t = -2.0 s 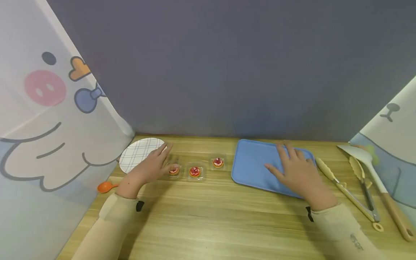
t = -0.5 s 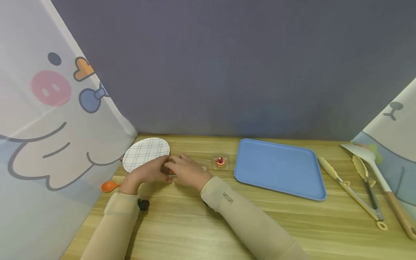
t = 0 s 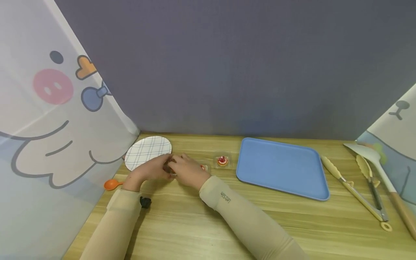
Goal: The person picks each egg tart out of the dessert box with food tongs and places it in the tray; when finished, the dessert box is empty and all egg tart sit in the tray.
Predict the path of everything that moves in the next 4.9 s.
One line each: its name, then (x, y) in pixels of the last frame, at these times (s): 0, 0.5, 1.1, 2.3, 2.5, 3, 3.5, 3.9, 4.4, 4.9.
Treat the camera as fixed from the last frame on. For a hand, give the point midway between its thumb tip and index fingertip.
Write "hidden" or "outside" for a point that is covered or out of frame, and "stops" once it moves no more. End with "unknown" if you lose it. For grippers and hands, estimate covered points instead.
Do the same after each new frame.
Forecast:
clear plastic dome lid: hidden hidden hidden hidden hidden hidden (175, 167) (178, 162) (183, 152) (198, 154)
right hand: (168, 174) (170, 175) (171, 176) (172, 177) (171, 177) (173, 176) (172, 174) (173, 165) (178, 150) (191, 146)

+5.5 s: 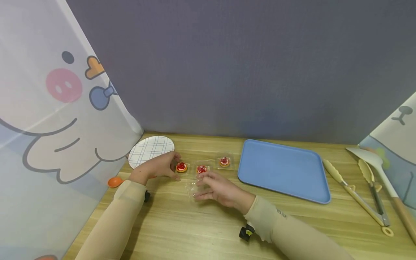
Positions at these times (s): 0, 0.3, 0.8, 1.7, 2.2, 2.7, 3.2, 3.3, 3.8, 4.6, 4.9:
clear plastic dome lid: (196, 189) (194, 198) (193, 203) stops
left hand: (178, 171) (178, 171) (178, 171) (174, 168) (192, 168) (195, 170) stops
right hand: (197, 182) (195, 193) (195, 195) (212, 184) (210, 170) (200, 169) (196, 175) stops

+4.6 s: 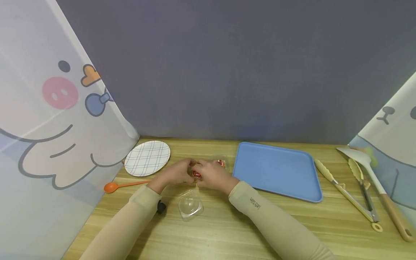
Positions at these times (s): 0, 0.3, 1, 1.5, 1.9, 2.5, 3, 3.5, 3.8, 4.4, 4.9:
clear plastic dome lid: (196, 173) (198, 173) (199, 171) (203, 162) (214, 165) (220, 189) (217, 203) (220, 203) (224, 203) (228, 207) (231, 209)
left hand: (193, 175) (193, 174) (193, 176) (193, 175) (193, 175) (193, 174) (193, 174) (192, 175) (191, 174) (191, 174) (204, 164)
right hand: (193, 179) (194, 179) (192, 176) (201, 161) (215, 159) (220, 185) (219, 197) (222, 197) (226, 195) (229, 200) (231, 187)

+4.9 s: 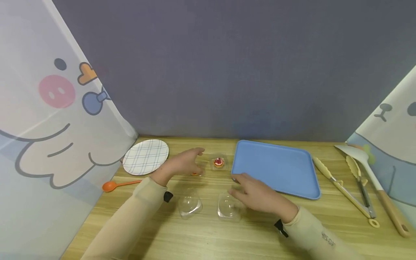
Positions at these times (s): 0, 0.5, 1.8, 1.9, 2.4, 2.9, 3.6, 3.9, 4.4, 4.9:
left hand: (203, 162) (211, 163) (215, 169) (215, 168) (217, 171) stops
right hand: (230, 185) (223, 161) (217, 165) stops

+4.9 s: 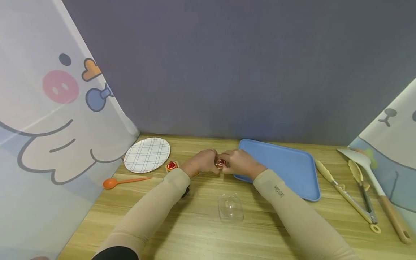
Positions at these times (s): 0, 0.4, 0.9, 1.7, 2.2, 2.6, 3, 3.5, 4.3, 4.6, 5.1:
clear plastic dome lid: (221, 162) (221, 160) (223, 155) (226, 148) (231, 142) (228, 160) (216, 192) (204, 219) stops
left hand: (217, 172) (217, 172) (217, 170) (216, 171) (219, 170) (218, 171) (216, 159) (200, 159) (164, 165) stops
right hand: (221, 166) (220, 164) (225, 152) (229, 138) (236, 134) (233, 153) (216, 187) (203, 212) (255, 178) (298, 167) (345, 177)

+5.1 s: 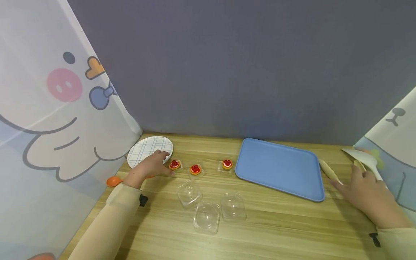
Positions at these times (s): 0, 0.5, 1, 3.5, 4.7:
yellow-tipped metal food tongs: (348, 182) (350, 183) (352, 183) (357, 171) (224, 158)
right hand: (350, 177) (349, 182) (357, 183) (356, 171) (222, 164)

